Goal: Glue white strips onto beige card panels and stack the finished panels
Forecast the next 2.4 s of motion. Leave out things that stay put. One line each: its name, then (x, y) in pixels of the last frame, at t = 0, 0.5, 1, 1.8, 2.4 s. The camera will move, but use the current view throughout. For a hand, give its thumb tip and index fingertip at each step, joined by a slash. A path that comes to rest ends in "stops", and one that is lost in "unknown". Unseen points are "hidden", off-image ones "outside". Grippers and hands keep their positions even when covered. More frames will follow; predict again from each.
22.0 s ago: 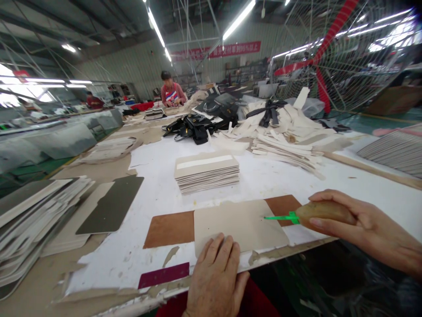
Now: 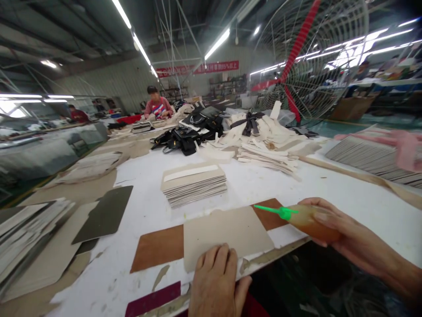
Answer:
amber glue bottle with green nozzle: (313, 222) (303, 222) (295, 217) (283, 210) (287, 210)
right hand: (308, 208)/(299, 210) (288, 225)/(292, 213) (280, 220)/(286, 212) (270, 213)/(276, 210) (273, 212)/(279, 209)

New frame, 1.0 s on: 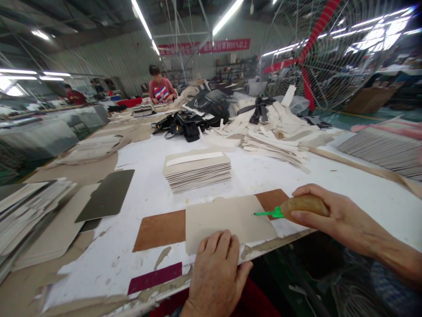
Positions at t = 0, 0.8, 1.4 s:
amber glue bottle with green nozzle: (303, 208) (291, 201) (294, 200)
right hand: (287, 210)/(292, 202) (277, 203)/(282, 200) (280, 201)/(285, 199)

